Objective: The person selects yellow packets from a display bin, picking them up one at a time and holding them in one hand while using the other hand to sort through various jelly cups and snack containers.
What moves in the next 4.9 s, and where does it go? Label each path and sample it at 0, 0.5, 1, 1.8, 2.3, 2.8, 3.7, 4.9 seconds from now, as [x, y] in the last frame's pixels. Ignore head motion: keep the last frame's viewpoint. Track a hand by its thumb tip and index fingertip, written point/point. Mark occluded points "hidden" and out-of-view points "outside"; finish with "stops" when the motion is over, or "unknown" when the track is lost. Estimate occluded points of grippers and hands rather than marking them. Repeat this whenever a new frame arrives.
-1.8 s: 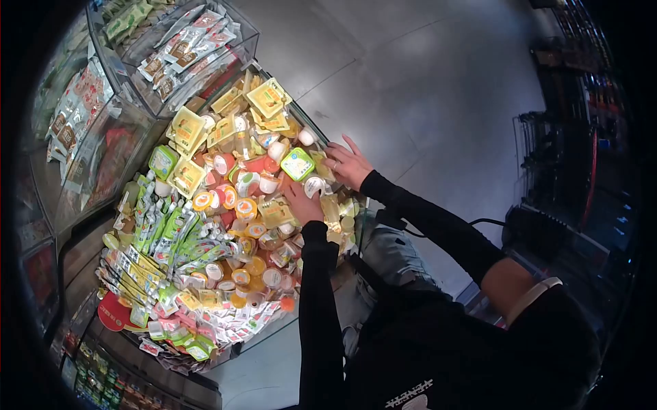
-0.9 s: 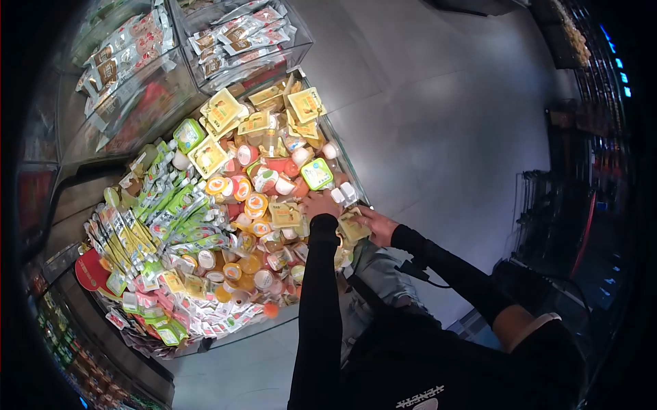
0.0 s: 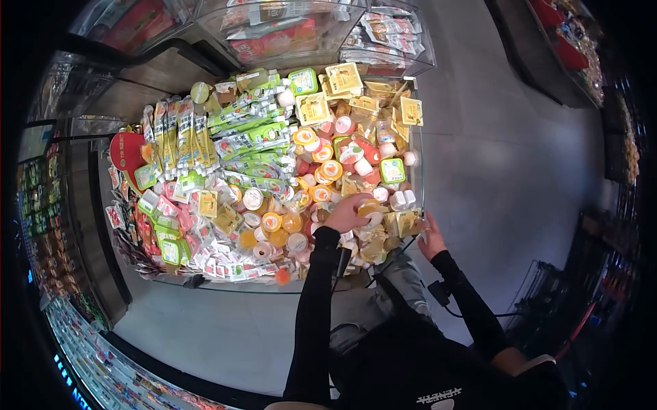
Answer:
yellow square packet: [351, 188] [351, 188] [351, 188] [351, 188] [351, 189] [351, 190] [304, 204] [240, 263]
left hand: [368, 220]/[371, 198] [286, 217]/[275, 199] [305, 217]/[295, 203] [332, 194]/[323, 177] [306, 213]/[293, 195] [328, 234]/[314, 214] [305, 206]/[295, 195] [241, 266]/[229, 259]
right hand: [421, 239]/[418, 223] [421, 251]/[418, 236] [423, 239]/[419, 225] [398, 230]/[392, 215] [332, 184]/[328, 166] [361, 189]/[352, 176] [383, 202]/[380, 194] [395, 190]/[403, 178]

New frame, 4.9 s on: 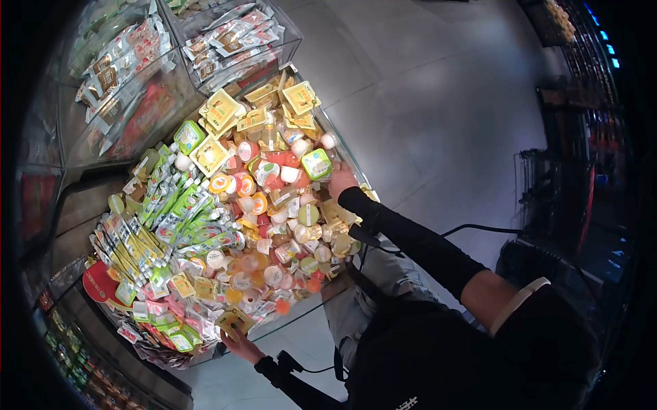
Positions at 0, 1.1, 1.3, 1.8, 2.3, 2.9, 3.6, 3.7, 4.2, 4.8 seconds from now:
yellow square packet: [235, 322] [252, 307] [255, 305] [259, 297] [257, 298] [269, 314] [272, 309] [272, 309] [275, 311] [292, 310]
left hand: [234, 327]/[223, 325] [247, 309]/[237, 306] [251, 308]/[240, 305] [256, 298]/[244, 292] [254, 303]/[241, 297] [270, 321]/[255, 314] [272, 313]/[259, 306] [271, 313]/[258, 307] [273, 317]/[260, 310] [291, 312]/[278, 305]
right hand: [329, 181]/[331, 164] [322, 168]/[319, 148] [322, 171]/[320, 149] [329, 175]/[323, 148] [332, 194]/[329, 184] [321, 150]/[321, 135] [321, 149]/[324, 145] [319, 147]/[322, 143] [309, 211]/[302, 202] [315, 166]/[318, 144]

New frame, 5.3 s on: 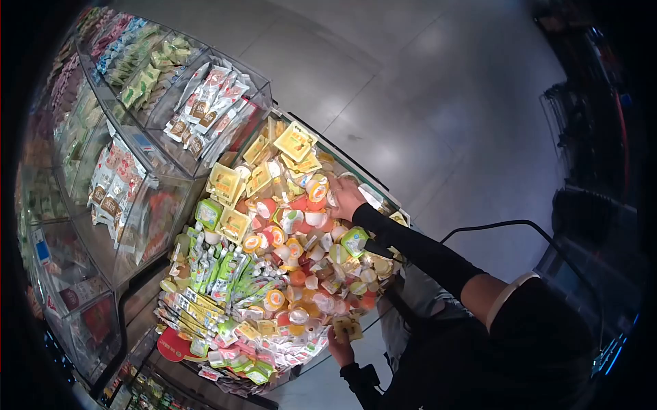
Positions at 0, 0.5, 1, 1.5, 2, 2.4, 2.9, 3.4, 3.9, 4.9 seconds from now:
yellow square packet: [347, 328] [350, 326] [350, 325] [342, 330] [351, 342] [352, 337] [356, 328] [356, 323] [358, 322] [353, 318]
yellow square packet: [295, 140] [295, 140] [295, 140] [295, 140] [295, 140] [295, 140] [295, 140] [295, 140] [295, 140] [321, 193]
yellow square packet: [304, 162] [304, 162] [304, 162] [304, 162] [304, 162] [304, 162] [304, 162] [302, 157] [298, 159] [331, 183]
clear orange jelly cup: hidden hidden hidden [340, 213] [290, 315] hidden hidden hidden hidden hidden
left hand: [345, 332]/[334, 326] [347, 329]/[335, 323] [347, 328]/[336, 321] [338, 332]/[327, 326] [348, 345]/[335, 341] [353, 343]/[343, 337] [353, 333]/[345, 327] [353, 328]/[343, 321] [355, 325]/[347, 320] [350, 323]/[342, 317]
right hand: [333, 208]/[331, 175] [315, 185]/[312, 149] [316, 187]/[319, 166] [333, 220]/[338, 197] [287, 327]/[292, 304] [327, 260]/[322, 252] [310, 158]/[309, 156] [300, 148]/[302, 148] [296, 157]/[296, 146] [336, 193]/[324, 174]

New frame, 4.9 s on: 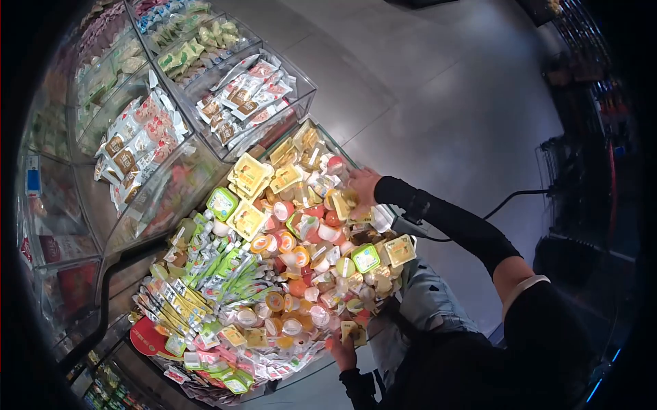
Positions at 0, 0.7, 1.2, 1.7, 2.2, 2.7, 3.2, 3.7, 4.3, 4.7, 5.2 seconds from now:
yellow square packet: [353, 332] [355, 330] [348, 334] [349, 346] [335, 360] [326, 343] [357, 330] [385, 267] [339, 247] [344, 249] [423, 280]
yellow square packet: [342, 205] [355, 233] stops
yellow square packet: [352, 197] [354, 210] stops
left hand: [349, 337]/[342, 330] [353, 333]/[344, 326] [346, 338]/[336, 331] [346, 351]/[333, 344] [333, 365]/[321, 361] [324, 351]/[314, 344] [361, 341]/[346, 335] [392, 273]/[372, 274] [341, 255]/[331, 259] [346, 263]/[342, 259] [422, 300]/[417, 290]
right hand: [361, 205]/[352, 186] [324, 167]/[321, 162] [327, 172]/[328, 167] [285, 306]/[289, 288] [293, 307]/[288, 298] [390, 300]/[383, 298] [440, 268]/[433, 268] [496, 156]/[491, 156] [449, 119]/[444, 121] [353, 157]/[336, 159] [331, 188]/[325, 195]

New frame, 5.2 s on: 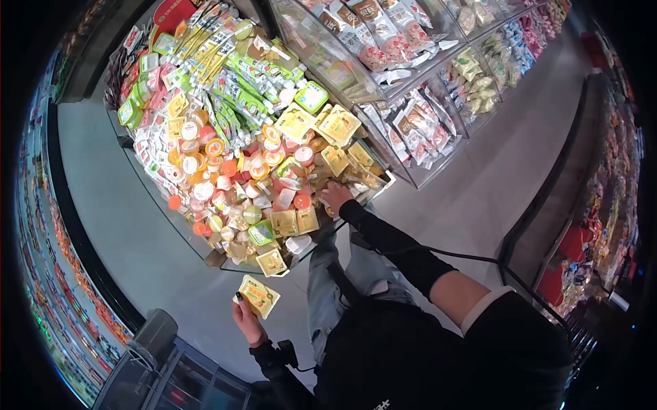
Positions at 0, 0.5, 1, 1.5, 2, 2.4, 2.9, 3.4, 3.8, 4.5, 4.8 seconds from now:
yellow square packet: [257, 296] [256, 307] [253, 311] [229, 289] [218, 288] [219, 297] [215, 287] [223, 283] [236, 293] [229, 284] [229, 281]
left hand: [240, 298]/[247, 292] [240, 310]/[247, 307] [235, 314]/[244, 311] [213, 293]/[221, 290] [205, 294]/[212, 290] [208, 303]/[215, 299] [203, 294]/[210, 288] [208, 287]/[217, 284] [221, 296]/[230, 294] [215, 288]/[223, 284] [214, 286]/[223, 282]
right hand: [327, 202]/[321, 196] [328, 192]/[333, 180] [326, 195]/[331, 181] [331, 204]/[339, 187] [174, 193]/[187, 177] [176, 196]/[183, 188] [262, 162]/[256, 159] [273, 205]/[267, 201] [292, 215]/[287, 212] [195, 216]/[191, 206] [282, 192]/[278, 184]

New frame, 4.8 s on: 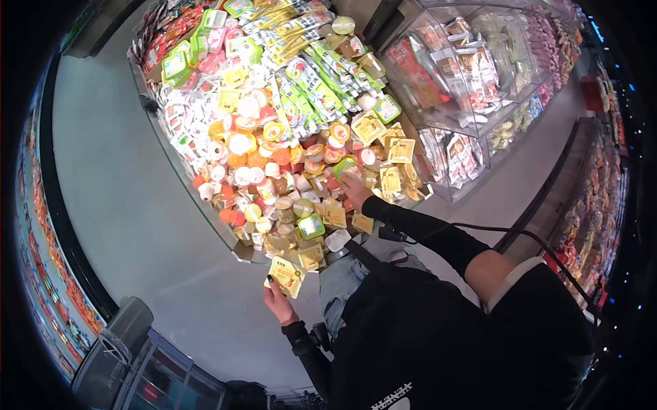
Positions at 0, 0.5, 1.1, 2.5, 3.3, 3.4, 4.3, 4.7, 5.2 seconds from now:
yellow square packet: [286, 276] [291, 277] [287, 273] [290, 270] [297, 266] [299, 263] [302, 268] stops
green-lidded square jelly cup: [346, 169] [346, 169] [346, 169] [346, 179] [314, 189] [314, 190] [311, 191] [311, 191] hidden
left hand: [269, 281]/[277, 277] [273, 281]/[280, 278] [271, 276]/[277, 273] [274, 273]/[281, 271] [282, 266]/[288, 264] [285, 263]/[291, 261] [287, 269]/[290, 269] [291, 272]/[293, 273] [287, 268]/[291, 267]
right hand: [344, 190]/[340, 181] [335, 191]/[326, 179] [320, 202]/[325, 190] [361, 194]/[336, 174] [330, 201]/[336, 185] [304, 203]/[309, 178] [352, 202]/[350, 199] [350, 208]/[351, 205] [308, 211]/[307, 199]

